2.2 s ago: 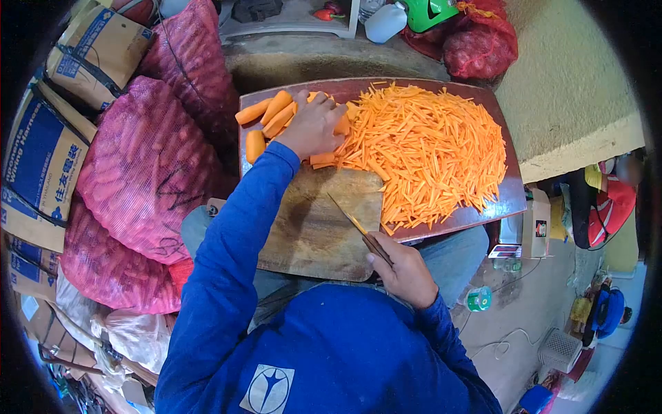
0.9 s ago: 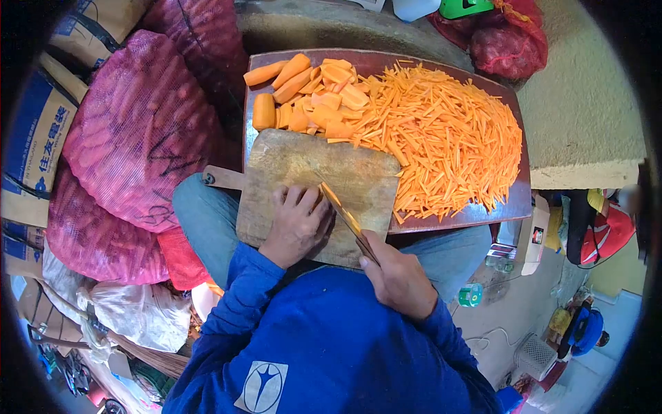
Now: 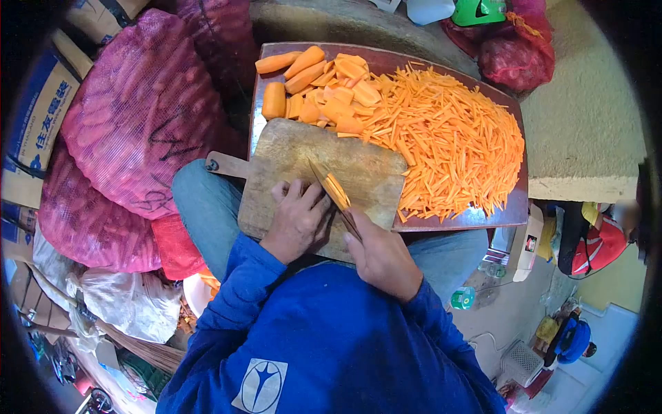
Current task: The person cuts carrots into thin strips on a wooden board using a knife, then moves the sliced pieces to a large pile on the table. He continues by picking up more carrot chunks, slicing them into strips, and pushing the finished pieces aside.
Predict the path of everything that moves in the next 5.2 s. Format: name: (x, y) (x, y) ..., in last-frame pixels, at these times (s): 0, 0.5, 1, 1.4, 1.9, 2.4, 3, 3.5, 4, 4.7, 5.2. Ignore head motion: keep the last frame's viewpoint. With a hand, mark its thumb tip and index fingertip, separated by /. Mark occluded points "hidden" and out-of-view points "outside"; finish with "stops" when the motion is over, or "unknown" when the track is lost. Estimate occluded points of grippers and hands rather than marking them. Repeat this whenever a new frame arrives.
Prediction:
kitchen knife: (338, 205) (348, 211) (356, 225) (353, 222) (345, 214) (338, 208) (347, 219) (343, 224) (333, 215) (330, 215) (339, 222)
left hand: (329, 213)/(333, 195) (333, 224)/(336, 203) (333, 222)/(336, 202) (333, 222)/(336, 202) (332, 222)/(336, 201) (331, 223)/(334, 206) (325, 223)/(330, 207) (321, 226)/(328, 209) (320, 228)/(327, 210) (319, 227)/(326, 208) (321, 221)/(326, 208)
right hand: (350, 239)/(349, 212) (356, 247)/(359, 218) (363, 262)/(368, 233) (365, 258)/(365, 232) (356, 253)/(358, 228) (344, 239)/(348, 210) (353, 249)/(354, 222) (353, 257)/(355, 233) (342, 248)/(344, 222) (339, 244)/(340, 222) (347, 255)/(347, 231)

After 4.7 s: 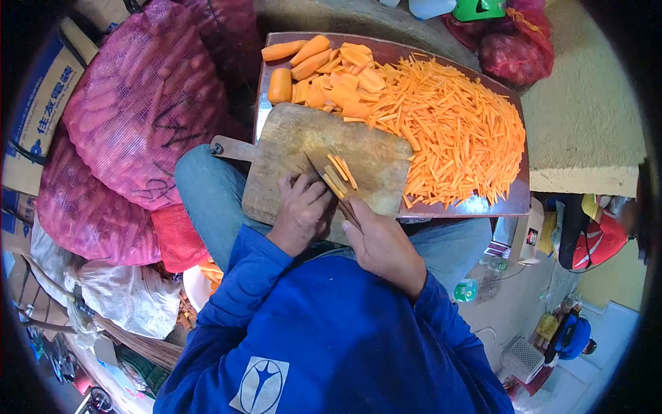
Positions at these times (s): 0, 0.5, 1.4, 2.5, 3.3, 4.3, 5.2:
kitchen knife: (337, 197) (346, 204) (354, 182) (395, 177) (401, 174) (352, 188) (350, 192)
carrot slab: hidden hidden hidden hidden (354, 173) (347, 180) (343, 181)
left hand: (324, 211)/(333, 191) (327, 204)/(332, 190) (323, 196)/(321, 190) (365, 104)/(369, 93) (334, 185)/(348, 175) (340, 205)/(346, 185) (334, 204)/(341, 184)
right hand: (346, 226)/(347, 204) (355, 236)/(355, 212) (360, 214)/(361, 191) (401, 205)/(403, 187) (405, 202)/(406, 185) (363, 221)/(365, 198) (366, 229)/(367, 203)

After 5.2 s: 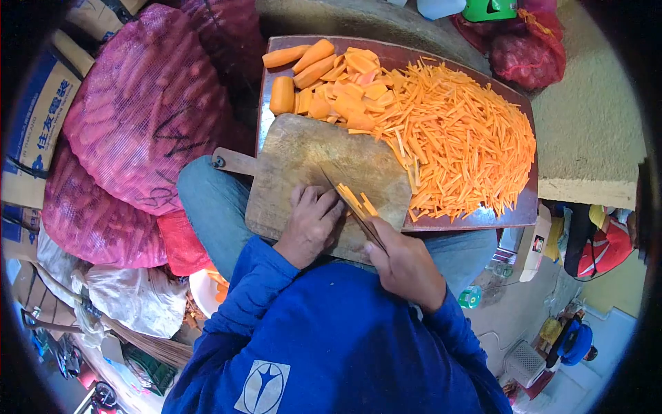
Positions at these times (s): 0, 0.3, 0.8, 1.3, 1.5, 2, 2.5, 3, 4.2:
kitchen knife: (354, 210) (348, 203) (350, 214) (342, 207) (347, 210) (348, 214) (340, 210) (349, 223) (425, 198)
left hand: (338, 220)/(345, 200) (335, 222)/(343, 202) (333, 221)/(339, 203) (333, 223)/(338, 206) (332, 221)/(337, 204) (331, 222)/(336, 205) (332, 222)/(336, 207) (320, 206)/(318, 204) (413, 171)/(414, 145)
right hand: (368, 248)/(370, 221) (358, 236)/(362, 213) (365, 248)/(365, 224) (355, 242)/(356, 216) (359, 244)/(360, 221) (358, 247)/(362, 230) (351, 240)/(353, 216) (365, 258)/(363, 236) (410, 228)/(419, 205)

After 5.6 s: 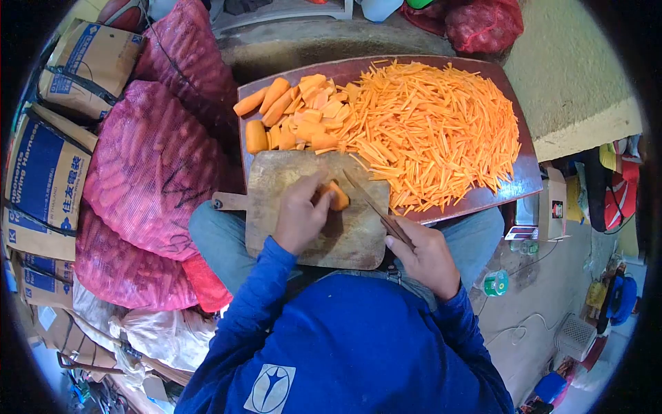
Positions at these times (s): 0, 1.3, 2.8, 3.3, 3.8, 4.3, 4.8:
kitchen knife: (376, 209) (350, 224) (341, 223) (329, 208) (332, 212) (329, 219) (328, 219)
carrot slab: (335, 196) (338, 209) (337, 215) (333, 212) stops
left hand: (331, 196)/(327, 181) (334, 232)/(337, 212) (329, 229)/(330, 213) stops
right hand: (389, 241)/(390, 226) (365, 259)/(366, 233) (356, 255)/(358, 230) (343, 238)/(346, 216) (347, 242)/(346, 218) (341, 246)/(344, 224) (341, 244)/(341, 224)

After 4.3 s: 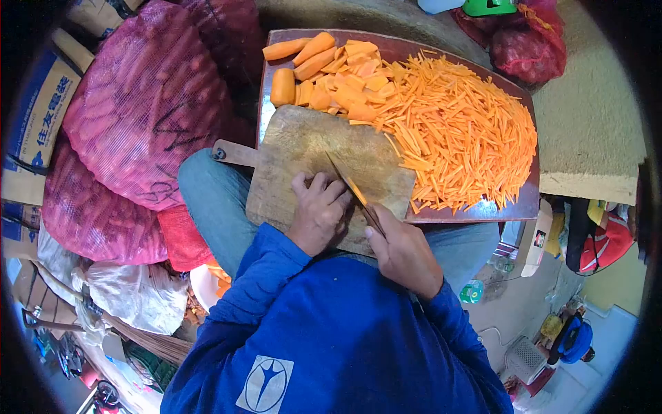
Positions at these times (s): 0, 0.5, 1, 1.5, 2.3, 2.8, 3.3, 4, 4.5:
kitchen knife: (358, 199) (356, 198) (357, 199) (369, 185) (399, 171) (400, 175) (396, 181) (373, 213) (365, 208)
carrot slab: hidden hidden hidden hidden (325, 99) (341, 92) (348, 178) (352, 187) (349, 185)
left hand: (347, 207)/(352, 193) (345, 207)/(350, 192) (343, 205)/(349, 193) (339, 189)/(336, 184) (327, 130)/(325, 114) (340, 104)/(344, 87) (336, 175)/(337, 156) (351, 211)/(353, 192) (345, 211)/(352, 195)
right hand: (366, 231)/(372, 208) (366, 228)/(368, 206) (369, 230)/(371, 211) (385, 221)/(382, 200) (407, 202)/(409, 184) (405, 203)/(407, 185) (401, 208)/(403, 189) (387, 254)/(392, 227) (376, 242)/(381, 218)

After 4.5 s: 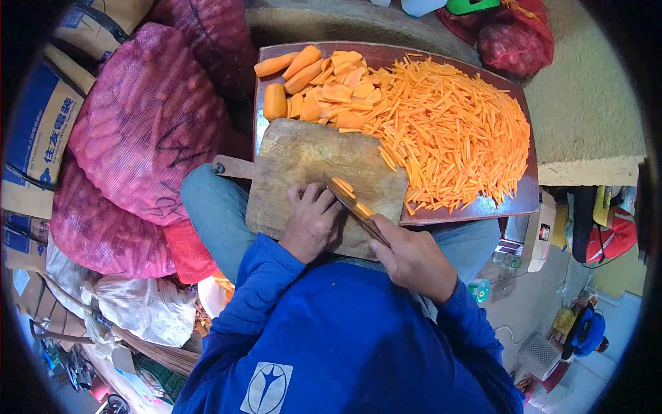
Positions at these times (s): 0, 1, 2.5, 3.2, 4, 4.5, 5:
kitchen knife: (357, 211) (340, 197) (343, 213) (334, 201) (338, 208) (334, 197) (360, 200)
left hand: (340, 216)/(346, 200) (337, 216)/(340, 200) (329, 220)/(334, 202) (329, 217)/(331, 205) (328, 218)/(330, 203) (328, 215)/(329, 204) (297, 190)/(295, 184)
right hand: (369, 243)/(373, 220) (355, 228)/(356, 208) (358, 246)/(360, 223) (348, 232)/(350, 209) (352, 239)/(353, 215) (349, 232)/(351, 208) (378, 230)/(374, 212)

